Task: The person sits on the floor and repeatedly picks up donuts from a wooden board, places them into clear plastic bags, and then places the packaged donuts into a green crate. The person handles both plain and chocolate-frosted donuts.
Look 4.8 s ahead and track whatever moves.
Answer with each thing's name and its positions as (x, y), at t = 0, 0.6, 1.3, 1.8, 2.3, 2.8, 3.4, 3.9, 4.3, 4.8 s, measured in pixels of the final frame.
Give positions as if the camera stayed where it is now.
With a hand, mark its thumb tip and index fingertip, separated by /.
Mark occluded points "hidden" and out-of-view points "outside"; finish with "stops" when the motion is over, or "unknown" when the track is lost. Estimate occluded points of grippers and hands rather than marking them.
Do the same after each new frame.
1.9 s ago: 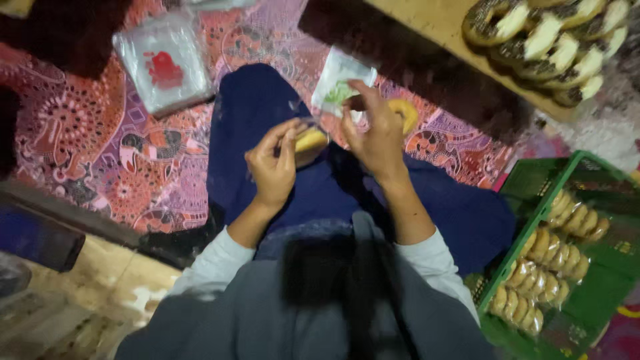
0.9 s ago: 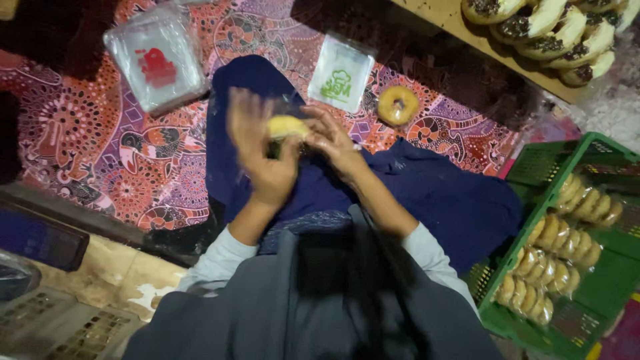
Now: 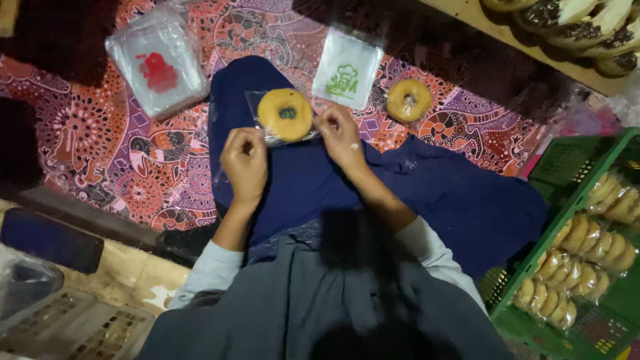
bagged yellow donut: (285, 114) (412, 85) (411, 91) stops
chocolate sprinkle and cream donut: hidden hidden hidden hidden hidden outside outside (198, 104) (217, 99) (263, 106)
clear plastic bag with green logo: (347, 69) (361, 68) outside outside outside outside outside (232, 104) (250, 98) (279, 105)
left hand: (261, 129)/(260, 139) (350, 56)/(356, 51) outside outside outside outside (344, 63)/(341, 31) (234, 92)/(237, 84) (244, 99)/(245, 89) (260, 99)/(260, 90)
right hand: (320, 119)/(327, 115) (416, 63)/(441, 48) (409, 20)/outside outside unknown

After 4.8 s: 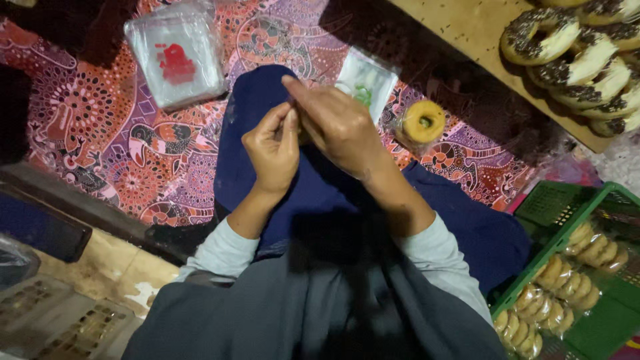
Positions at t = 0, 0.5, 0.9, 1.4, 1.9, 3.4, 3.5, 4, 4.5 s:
chocolate sprinkle and cream donut: (321, 122) (334, 129) (321, 125) (307, 123) (330, 115) (429, 116) stops
clear plastic bag with green logo: (322, 120) (336, 127) (321, 125) (307, 123) (329, 117) (428, 116) stops
clear plastic bag with green logo: (365, 85) (365, 85) (365, 85) (365, 85) (365, 85) (408, 57) (409, 46) (422, 16) outside
left hand: (294, 108)/(295, 100) (303, 126)/(309, 117) (323, 144)/(326, 130) (270, 115)/(277, 120) (320, 128)/(316, 131) (395, 45)/(391, 19) (392, 39)/(391, 17) outside outside
right hand: (304, 112)/(296, 82) (359, 120)/(360, 114) (323, 160)/(334, 111) (344, 104)/(333, 111) (358, 116)/(365, 110) (439, 60)/(449, 52) (449, 65)/(470, 48) (409, 54)/(424, 8) outside

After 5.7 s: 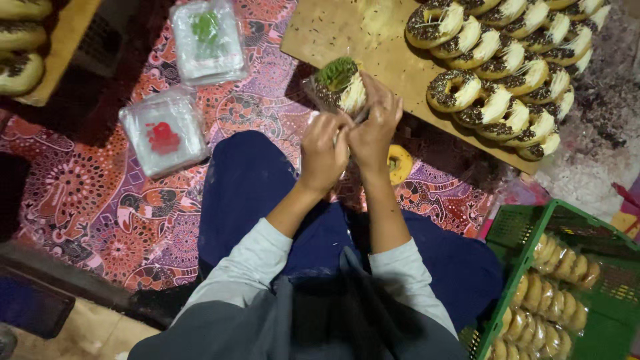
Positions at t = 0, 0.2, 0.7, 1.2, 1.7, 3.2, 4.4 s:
chocolate sprinkle and cream donut: (396, 164) (396, 164) (396, 164) (396, 164) (396, 164) (396, 164) (422, 202)
chocolate sprinkle and cream donut: (339, 87) (318, 113) (255, 211) (270, 202) (251, 210) (283, 190) (426, 195)
clear plastic bag with green logo: (396, 164) (396, 164) (396, 164) (396, 164) (396, 164) (396, 164) (422, 202)
clear plastic bag with green logo: (337, 84) (318, 111) (255, 202) (271, 199) (252, 205) (283, 192) (428, 195)
left hand: (350, 126)/(349, 119) (337, 170)/(331, 138) (235, 183)/(237, 172) (247, 188)/(253, 183) (204, 172)/(238, 163) (260, 203)/(259, 210) (427, 218)/(444, 184)
right hand: (338, 112)/(365, 74) (332, 133)/(346, 96) (253, 200)/(253, 192) (311, 148)/(310, 126) (288, 194)/(278, 180) (329, 181)/(332, 175) (463, 210)/(427, 203)

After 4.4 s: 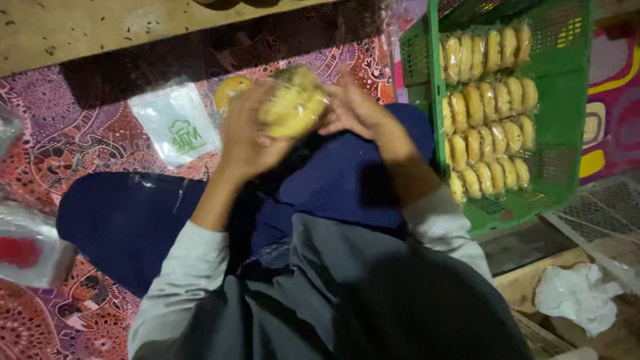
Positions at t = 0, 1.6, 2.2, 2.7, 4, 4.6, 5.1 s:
bagged yellow donut stack: (233, 93) (365, 125) (471, 101) (463, 92) stops
chocolate sprinkle and cream donut: (299, 88) (456, 34) stops
chocolate sprinkle and cream donut: outside outside outside outside outside outside (179, 27)
clear plastic bag with green logo: (299, 88) (456, 34) stops
clear plastic bag with green logo: (176, 124) (176, 124) (176, 124) (191, 96) (201, 46) (143, 11) (126, 19)
left hand: (292, 130)/(271, 84) (347, 142)/(357, 119) (239, 127)/(230, 125) (178, 89)/(179, 86) (242, 83)/(235, 72) (95, 4)/outside (84, 26)/outside
right hand: (350, 72)/(319, 88) (389, 91)/(354, 105) (467, 122)/(485, 117) (327, 128)/(324, 103) (229, 56)/(217, 15) outside (177, 68)/outside

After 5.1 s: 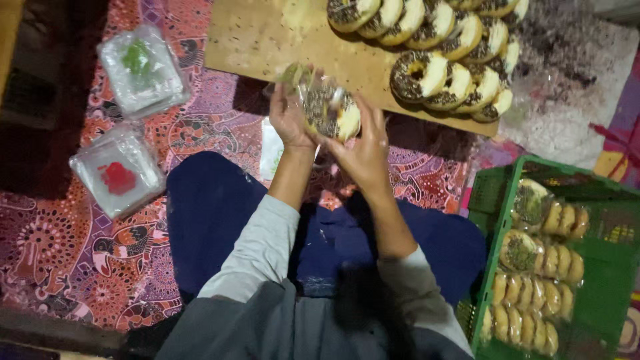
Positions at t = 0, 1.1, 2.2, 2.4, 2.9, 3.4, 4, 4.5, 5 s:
chocolate sprinkle and cream donut: (332, 113) (310, 128) (290, 143) (288, 114) (299, 117) (261, 166) (206, 233) (202, 225) (204, 224)
clear plastic bag with green logo: (312, 97) (299, 134) (272, 139) (273, 119) (283, 124) (248, 180) (181, 237) (180, 227) (198, 224)
left hand: (277, 87)/(294, 67) (277, 100)/(273, 100) (259, 115)/(267, 101) (299, 129)/(304, 109) (296, 145)/(294, 143) (275, 190)/(282, 183) (198, 197)/(201, 191) (182, 202)/(189, 193) (165, 193)/(184, 183)
right hand: (321, 136)/(356, 93) (308, 161)/(334, 122) (297, 168)/(319, 130) (289, 135)/(306, 97) (296, 132)/(313, 97) (286, 168)/(280, 149) (198, 213)/(191, 205) (289, 159)/(283, 149) (242, 200)/(232, 193)

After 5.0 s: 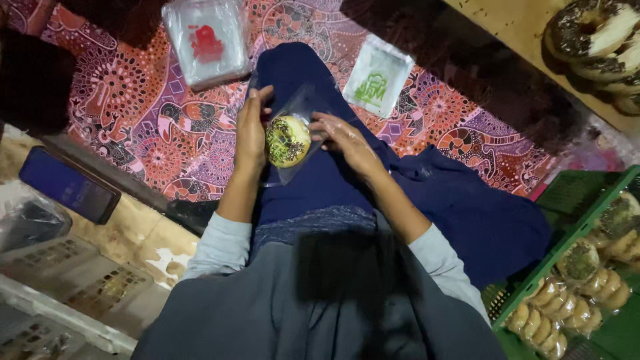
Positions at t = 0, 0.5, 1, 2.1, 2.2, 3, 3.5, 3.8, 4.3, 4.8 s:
chocolate sprinkle and cream donut: (287, 141) (300, 155) (322, 113) (466, 100) (466, 100) (466, 100) (466, 100) (466, 100) hidden hidden
clear plastic bag with green logo: (290, 138) (301, 147) (322, 115) (466, 100) (466, 100) (466, 100) (466, 100) (466, 100) hidden hidden
clear plastic bag with green logo: (378, 76) (378, 76) (378, 76) (424, 50) (443, 50) (507, 35) outside outside outside outside
left hand: (255, 94)/(272, 90) (283, 120)/(289, 127) (293, 114)/(292, 127) (413, 51)/(408, 9) (414, 39)/(416, 10) (470, 73)/(487, 62) outside outside outside (452, 65)/(432, 24)
right hand: (330, 129)/(317, 118) (330, 130)/(324, 132) (347, 124)/(353, 133) (417, 76)/(418, 69) (439, 64)/(456, 44) (478, 55)/(497, 16) outside outside (440, 26)/outside (432, 40)/outside

